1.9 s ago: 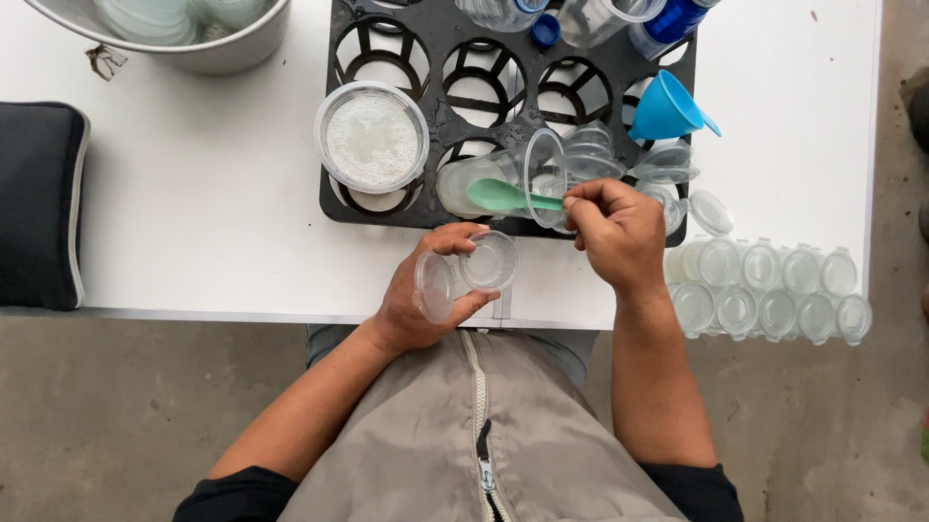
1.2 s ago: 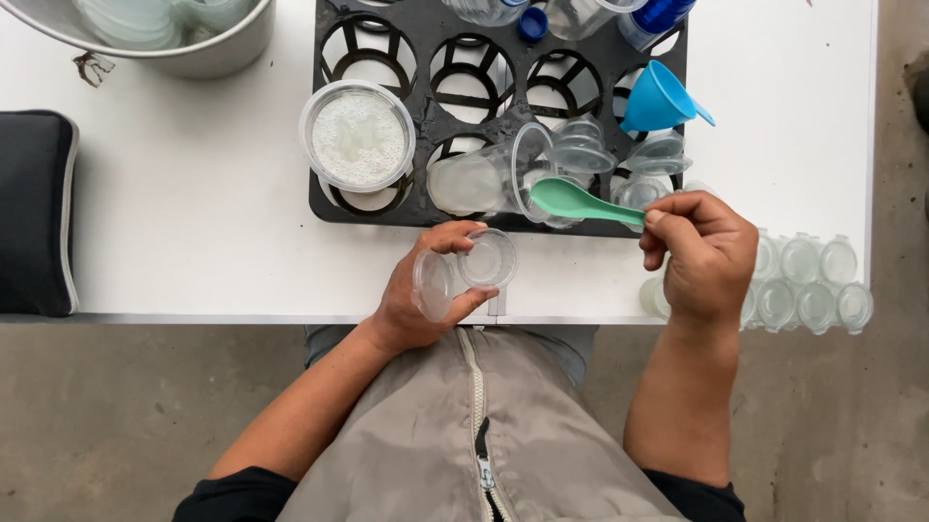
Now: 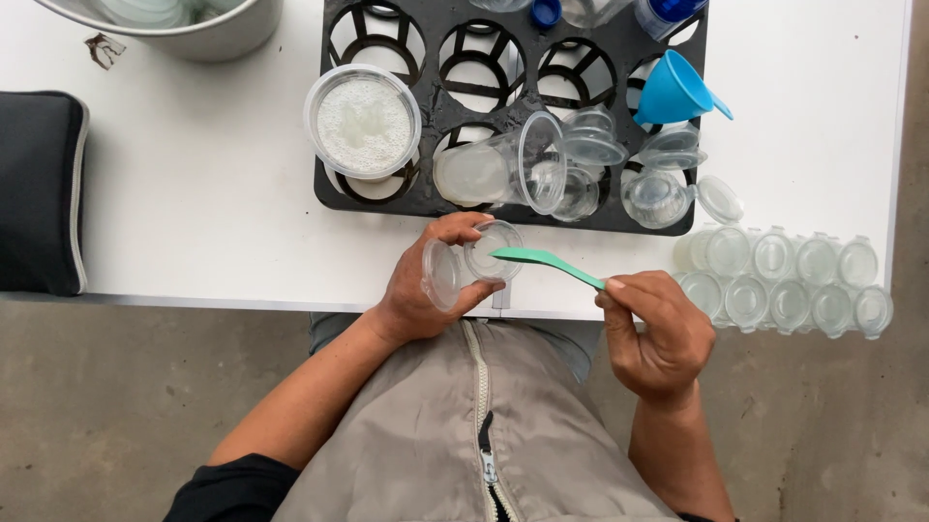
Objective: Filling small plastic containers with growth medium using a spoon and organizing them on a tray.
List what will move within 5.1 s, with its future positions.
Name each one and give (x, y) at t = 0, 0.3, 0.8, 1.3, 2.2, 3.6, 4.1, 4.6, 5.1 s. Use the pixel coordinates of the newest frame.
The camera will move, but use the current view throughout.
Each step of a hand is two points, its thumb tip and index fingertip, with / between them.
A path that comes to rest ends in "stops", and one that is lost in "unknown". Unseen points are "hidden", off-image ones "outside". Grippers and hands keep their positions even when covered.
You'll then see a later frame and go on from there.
green plastic spoon: (552, 260) (554, 258) (552, 261) (597, 228) (530, 175) (594, 229) (543, 269) (539, 267) (553, 267)
right hand: (600, 288)/(605, 287) (603, 291)/(611, 288) (598, 288)/(605, 287) (653, 259)/(660, 256) (583, 183)/(577, 183) (658, 235)/(656, 229) (602, 273)/(597, 274) (589, 295)/(591, 296) (600, 299)/(607, 297)

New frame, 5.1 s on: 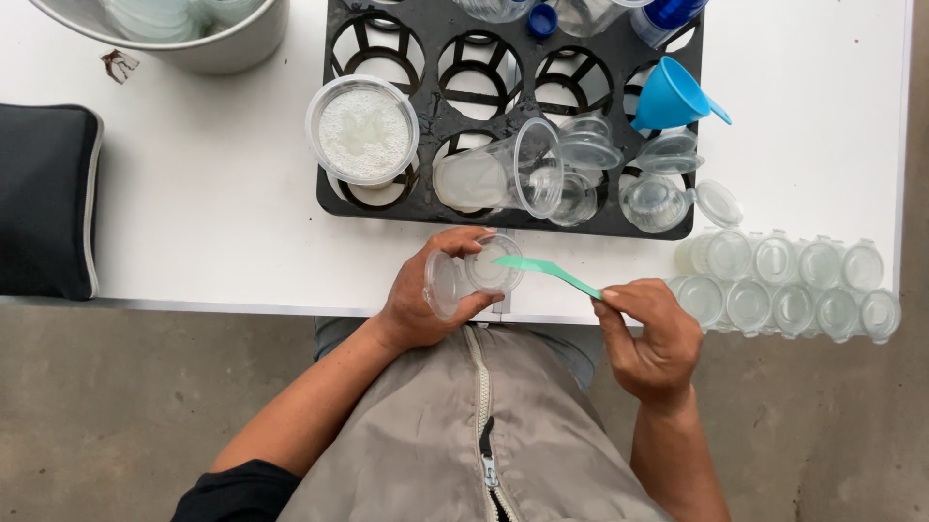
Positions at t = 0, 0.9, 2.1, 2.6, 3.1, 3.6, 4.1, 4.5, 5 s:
green plastic spoon: (550, 268) (593, 203) (521, 191) (582, 202) (562, 267) (537, 266) stops
right hand: (597, 301)/(603, 298) (641, 234)/(645, 231) (571, 195)/(563, 194) (635, 212)/(632, 208) (622, 272)/(616, 268) (588, 279)/(584, 280) (588, 296)/(585, 295) (590, 301)/(595, 296) (586, 294)/(591, 291)

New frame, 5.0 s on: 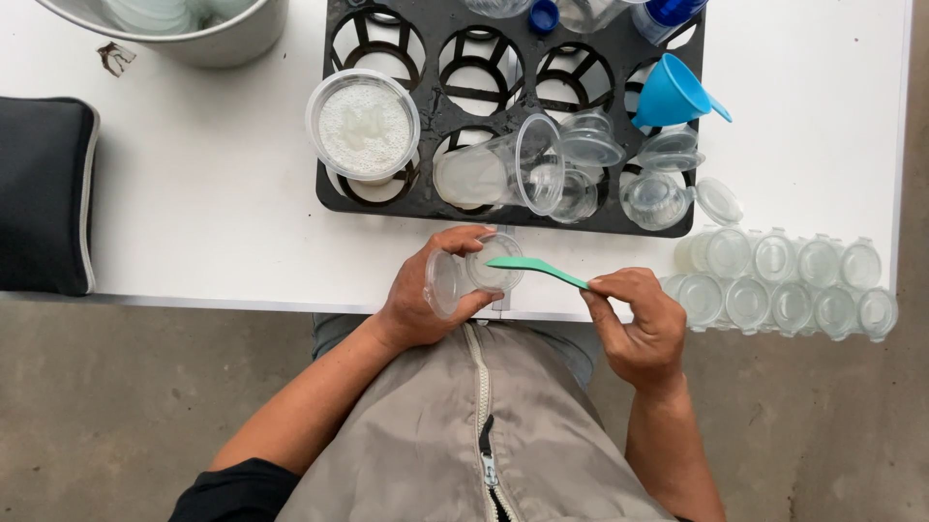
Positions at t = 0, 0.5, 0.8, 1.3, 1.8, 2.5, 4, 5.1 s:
green plastic spoon: (541, 265) (598, 238) (576, 190) (524, 178) (524, 191) (591, 208) (535, 273) (575, 252)
right hand: (587, 290)/(592, 287) (646, 266)/(650, 262) (624, 207)/(624, 205) (573, 183)/(566, 185) (575, 192)/(566, 193) (652, 219)/(648, 213) (582, 300)/(581, 298) (613, 284)/(620, 280)

